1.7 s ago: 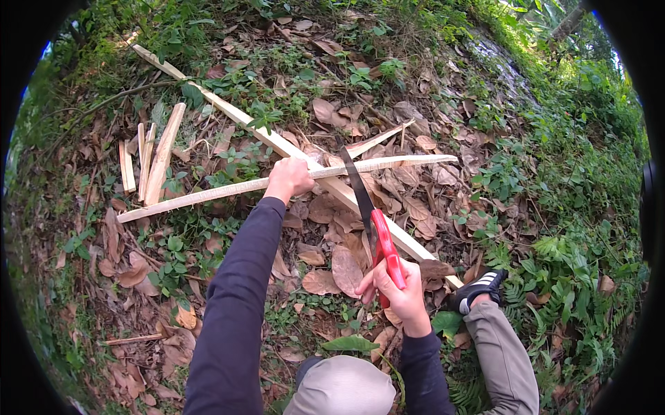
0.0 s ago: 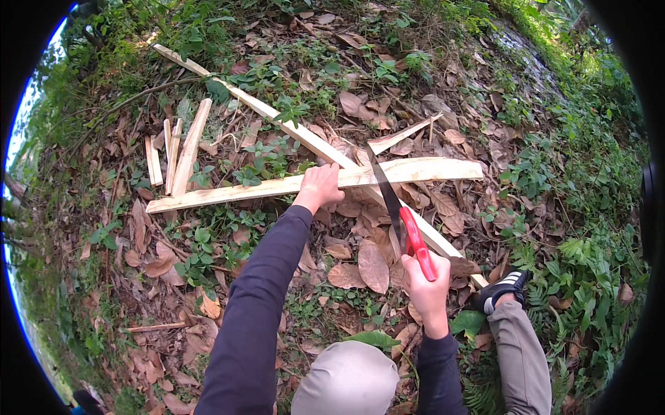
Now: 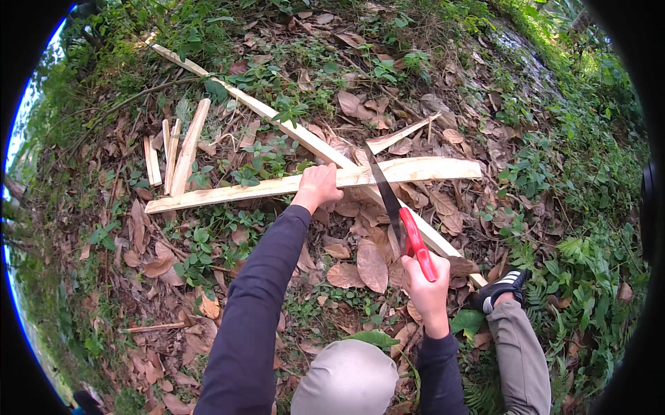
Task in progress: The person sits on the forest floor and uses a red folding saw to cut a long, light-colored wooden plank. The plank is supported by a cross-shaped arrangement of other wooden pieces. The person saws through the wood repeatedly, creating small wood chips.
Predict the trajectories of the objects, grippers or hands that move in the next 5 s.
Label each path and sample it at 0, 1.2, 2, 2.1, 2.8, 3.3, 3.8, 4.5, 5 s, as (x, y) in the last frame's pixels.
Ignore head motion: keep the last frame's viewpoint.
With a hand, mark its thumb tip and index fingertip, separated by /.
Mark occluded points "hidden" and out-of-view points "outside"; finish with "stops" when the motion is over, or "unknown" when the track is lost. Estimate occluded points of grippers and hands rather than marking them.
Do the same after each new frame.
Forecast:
red-handled saw: (403, 215) (416, 232) (396, 193) (395, 202) (397, 198) (433, 207) (412, 228) (397, 236) (399, 252)
long wide light wooden plank: (316, 182) (330, 177) (326, 175) (323, 178) (323, 177) (326, 178) stops
left hand: (336, 188)/(329, 173) (342, 189)/(333, 187) (338, 189)/(332, 189) (337, 189)/(332, 188) (338, 186)/(331, 186) (338, 188)/(331, 187) (337, 190)/(331, 179) stops
right hand: (404, 261)/(409, 276) (411, 281)/(415, 294) (397, 240)/(402, 255) (398, 253)/(402, 266) (400, 247)/(404, 261) (430, 260)/(434, 273) (407, 276)/(413, 287) (393, 281)/(399, 294) (395, 296)/(398, 307)

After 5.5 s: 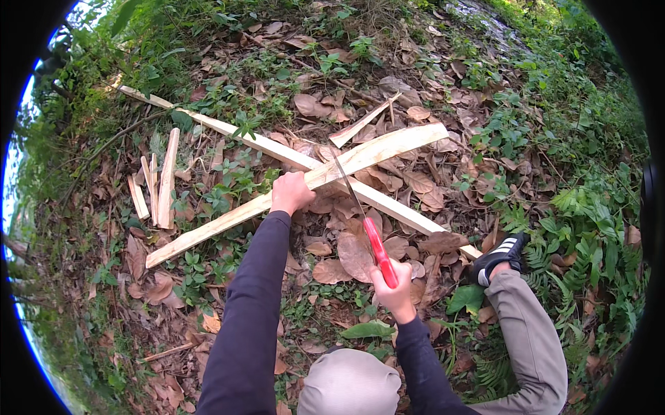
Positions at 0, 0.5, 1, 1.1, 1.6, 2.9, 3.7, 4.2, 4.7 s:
red-handled saw: (368, 223) (357, 199) (363, 214) (370, 210) (373, 237) (362, 210) (371, 235) (382, 230) (382, 248)
long wide light wooden plank: (297, 187) (298, 186) (296, 190) (300, 190) (297, 190) (299, 192) (303, 186) (306, 189) (311, 189)
left hand: (308, 190)/(300, 183) (306, 191)/(299, 181) (305, 168)/(299, 183) (306, 171)/(302, 184) (306, 172)/(304, 184) (307, 173)/(302, 184) (318, 166)/(311, 177) (327, 163)/(314, 166) (332, 172)/(323, 173)
right hand: (375, 274)/(381, 284) (366, 241)/(376, 252) (370, 249)/(377, 258) (374, 245)/(378, 255) (378, 280)/(380, 287) (374, 254)/(380, 266) (368, 280)/(373, 289) (384, 276)/(387, 286) (384, 291)/(387, 300)

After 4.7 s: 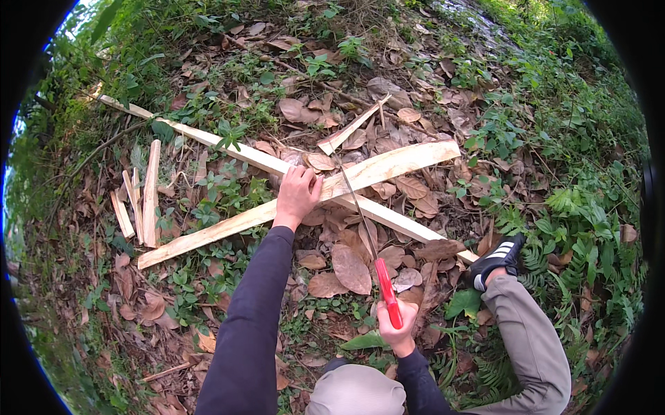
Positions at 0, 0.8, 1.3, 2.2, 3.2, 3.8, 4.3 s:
red-handled saw: (379, 260) (389, 268) (477, 238) (426, 209) (442, 216) (432, 216) (398, 221)
long wide light wooden plank: (301, 200) (303, 198) (305, 194) (292, 183) (304, 209) (295, 198) (298, 191)
left hand: (323, 181)/(313, 183) (320, 178)/(312, 181) (317, 199)/(304, 182) (307, 188)/(291, 179) (306, 212)/(310, 205) (313, 199)/(296, 194) (316, 205)/(286, 190)
right hand: (384, 304)/(387, 312) (390, 306)/(391, 311) (466, 301)/(468, 313) (449, 260)/(457, 255) (463, 251)/(472, 254) (443, 266)/(463, 267) (402, 265)/(408, 281)

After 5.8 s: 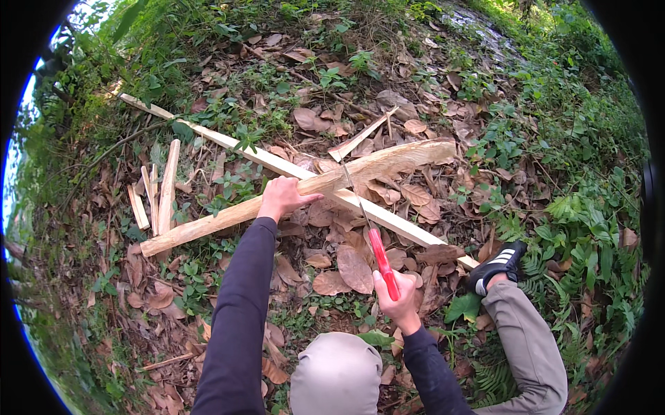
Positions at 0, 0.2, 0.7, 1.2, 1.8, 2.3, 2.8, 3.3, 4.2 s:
red-handled saw: (373, 233) (371, 236) (372, 241) (374, 243) (376, 257) (375, 265) (374, 242) (380, 248) (375, 239)
left hand: (322, 198)/(294, 190) (317, 195)/(289, 190) (318, 192)/(292, 190) (316, 193)/(293, 189) (318, 187)/(293, 187) (307, 174)/(304, 187) (305, 175)/(302, 189) (307, 172)/(304, 184) (323, 159)/(322, 174)
right hand: (375, 275)/(381, 286) (375, 274)/(380, 286) (372, 282)/(378, 295) (381, 290)/(383, 298) (378, 298)/(382, 305) (374, 309)/(380, 316) (381, 293)/(382, 301) (384, 289)/(385, 297) (379, 286)/(381, 295)

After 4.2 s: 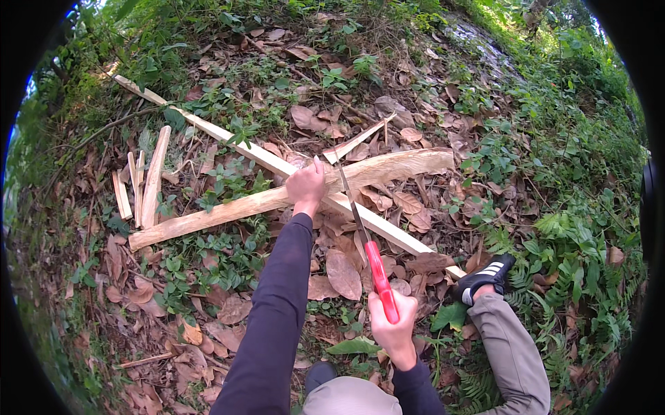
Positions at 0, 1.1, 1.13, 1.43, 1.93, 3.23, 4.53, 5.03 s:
red-handled saw: (370, 245) (372, 253) (372, 253) (373, 250) (369, 259) (380, 254) (368, 266) (367, 249)
left hand: (317, 159)/(314, 174) (319, 155)/(315, 171) (321, 158)/(317, 174) (274, 171)/(266, 183) (250, 190)/(248, 203) (251, 188)/(250, 200) (288, 179)/(282, 187) (286, 174)/(280, 184)
right hand: (372, 293)/(374, 302) (373, 303)/(372, 307) (376, 304)/(375, 308) (378, 300)/(379, 307) (371, 312)/(374, 322) (384, 307)/(388, 320) (372, 314)/(373, 319) (370, 298)/(373, 309)

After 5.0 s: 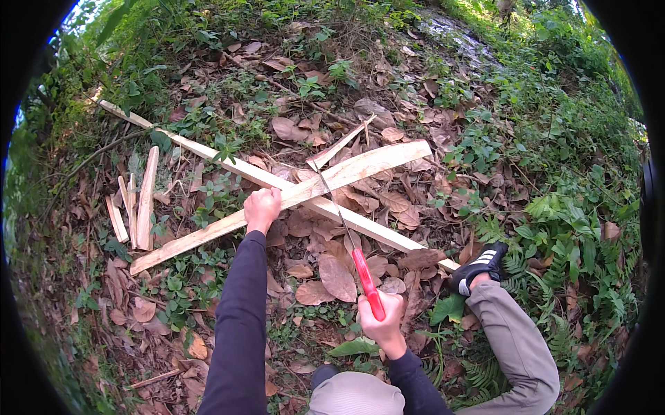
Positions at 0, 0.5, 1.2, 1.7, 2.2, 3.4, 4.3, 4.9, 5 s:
red-handled saw: (356, 252) (348, 227) (356, 239) (355, 242) (364, 254) (354, 236) (358, 237) (362, 250) (359, 249)
left hand: (274, 186)/(270, 196) (274, 185)/(270, 195) (276, 185)/(270, 196) (276, 189)/(273, 199) (278, 189)/(272, 198) (271, 189)/(269, 200) (305, 175)/(304, 187) (268, 186)/(264, 201) (268, 184)/(264, 200)
right hand: (364, 299)/(368, 309) (354, 275)/(358, 283) (365, 281)/(371, 293) (364, 289)/(369, 298) (373, 297)/(378, 307) (367, 283)/(376, 295) (365, 280)/(373, 297) (368, 295)/(375, 306) (365, 294)/(371, 306)

